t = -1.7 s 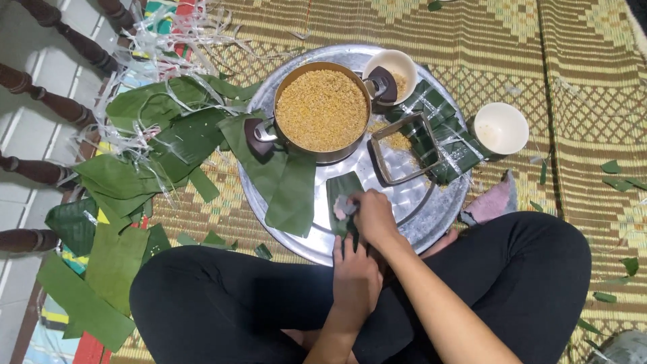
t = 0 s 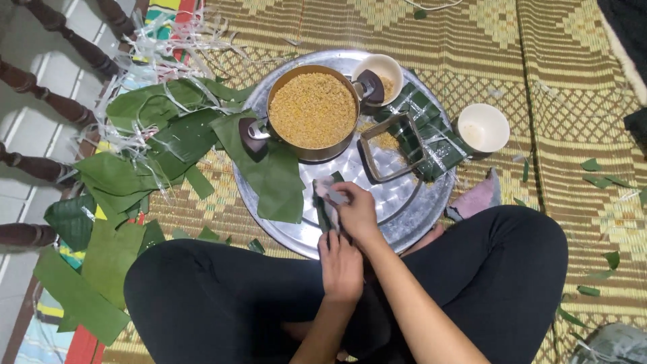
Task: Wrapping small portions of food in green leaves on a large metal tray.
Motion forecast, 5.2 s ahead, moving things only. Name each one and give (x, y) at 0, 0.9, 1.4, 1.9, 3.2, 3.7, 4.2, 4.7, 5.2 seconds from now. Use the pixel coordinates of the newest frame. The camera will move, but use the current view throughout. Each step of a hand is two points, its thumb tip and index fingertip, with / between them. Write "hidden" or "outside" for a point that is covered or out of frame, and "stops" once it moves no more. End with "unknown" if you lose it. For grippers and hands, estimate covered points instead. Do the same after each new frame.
small pink-grey wiping cloth: (329, 194) (372, 233) (370, 233) (368, 205) (344, 202) (337, 199) (326, 224) (328, 218) (337, 209)
tapered green leaf piece: (329, 204) (341, 222) (337, 216) (335, 209) (336, 214) (335, 210) (340, 211) (340, 207) (338, 213)
left hand: (359, 260)/(350, 241) (343, 234)/(320, 221) (333, 235)/(322, 213) (336, 236)/(314, 208) (363, 262)/(353, 238) (358, 266)/(355, 242) (364, 266)/(356, 239) stops
right hand: (340, 207)/(333, 193) (370, 230)/(377, 220) (366, 229)/(374, 221) (361, 190)/(360, 191) (353, 211)/(350, 205) (347, 212)/(348, 205) (339, 227)/(338, 222) (334, 220)/(341, 222) (345, 218)/(350, 218)

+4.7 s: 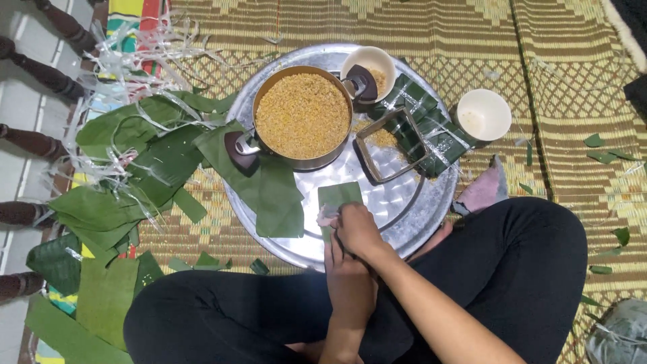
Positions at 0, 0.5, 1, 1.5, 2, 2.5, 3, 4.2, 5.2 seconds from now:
small pink-grey wiping cloth: (328, 217) (337, 206) (334, 191) (355, 208) (401, 205) (397, 210) (390, 218) (339, 208) (340, 202)
tapered green leaf piece: (340, 205) (338, 211) (332, 216) (340, 215) (360, 231) (358, 218) (354, 217) (345, 213) (341, 214)
left hand: (372, 267)/(361, 241) (370, 266)/(358, 238) (370, 267)/(359, 241) (379, 263)/(360, 237) (361, 227)/(361, 203) (366, 237)/(332, 228) (375, 258)/(345, 230) (379, 271)/(362, 245) (376, 274)/(364, 247)
right hand: (334, 219)/(342, 219) (345, 215)/(351, 214) (343, 197)/(347, 191) (362, 214)/(364, 207) (406, 215)/(410, 208) (400, 219)/(405, 214) (396, 225)/(403, 218) (348, 210)/(349, 201) (350, 206)/(349, 199)

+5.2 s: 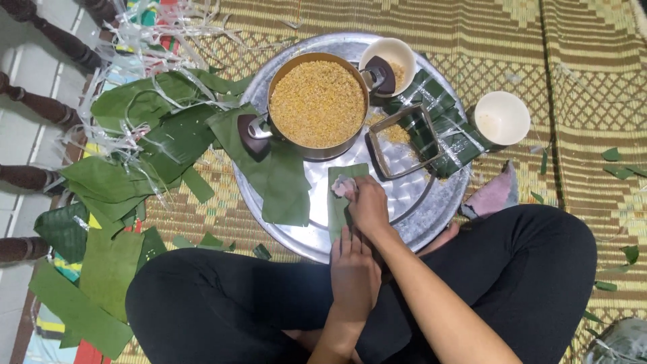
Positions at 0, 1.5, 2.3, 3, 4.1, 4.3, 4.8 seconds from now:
small pink-grey wiping cloth: (344, 188) (329, 194) (327, 178) (327, 171) (408, 205) (405, 206) (399, 216)
tapered green leaf piece: (344, 199) (340, 199) (337, 202) (343, 215) (279, 177) stops
broad rounded green leaf: (106, 178) (106, 178) (106, 178) (106, 178) (106, 178) (106, 178) (82, 163)
left hand: (373, 262)/(363, 234) (369, 263)/(363, 246) (369, 259)/(364, 235) (369, 261)/(358, 235) (278, 211)/(265, 193) (201, 187)/(194, 167) (136, 147)/(133, 144)
right hand: (353, 193)/(352, 185) (338, 201)/(339, 192) (338, 187)/(338, 176) (337, 178)/(342, 173) (404, 204)/(401, 202) (399, 207)/(402, 203) (396, 214)/(401, 208)

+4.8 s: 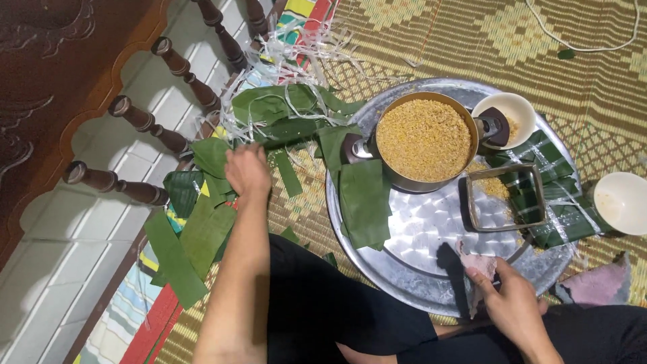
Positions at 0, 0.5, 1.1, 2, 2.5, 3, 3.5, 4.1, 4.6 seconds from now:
small pink-grey wiping cloth: (476, 276) (462, 266) (460, 269) (458, 272) (458, 270) (460, 268) (479, 261) (419, 239) (426, 250)
rectangular green leaf piece: hidden hidden hidden (205, 208) (204, 203) (188, 166) (418, 249) (425, 246) (429, 246)
broad rounded green leaf: (220, 156) (237, 131) (257, 140) stops
curved green leaf piece: (216, 182) (208, 157) (212, 176) (236, 174) stops
left hand: (256, 151)/(254, 148) (226, 171)/(184, 178) (194, 185)/(167, 178) (213, 209)/(194, 202) (184, 203)/(160, 197) (165, 196)/(154, 187) (419, 280)/(393, 246) (444, 306)/(437, 275) (448, 308)/(437, 276)
right hand: (472, 273)/(480, 269) (459, 269)/(467, 266) (457, 269)/(466, 267) (457, 273)/(464, 267) (458, 273)/(466, 268) (461, 273)/(469, 266) (479, 263)/(485, 263) (428, 248)/(426, 241) (438, 263)/(440, 256)

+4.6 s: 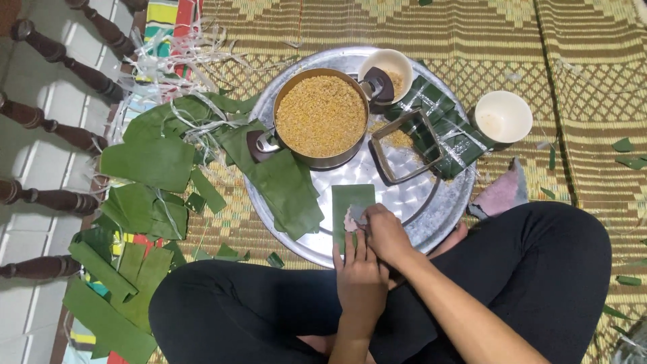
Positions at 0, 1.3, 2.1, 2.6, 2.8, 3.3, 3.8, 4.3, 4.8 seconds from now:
small pink-grey wiping cloth: (354, 218) (339, 216) (350, 210) (343, 219) (345, 211) (353, 222) (349, 197) (350, 199) (358, 203)
right hand: (368, 226)/(368, 219) (349, 216)/(351, 210) (361, 222)/(363, 217) (357, 227)/(358, 225) (353, 214)/(356, 208) (367, 235)/(368, 230) (361, 209)/(363, 209) (360, 206)/(363, 202) (371, 215)/(373, 209)

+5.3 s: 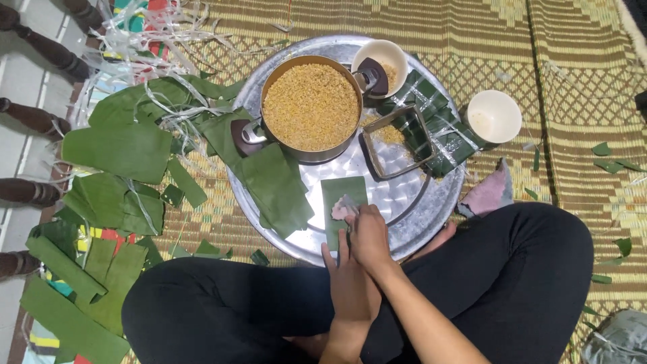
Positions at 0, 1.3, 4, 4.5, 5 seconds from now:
small pink-grey wiping cloth: (344, 209) (326, 207) (338, 205) stops
right hand: (351, 218)/(356, 218) (341, 219)/(338, 213) (344, 215)/(349, 205) stops

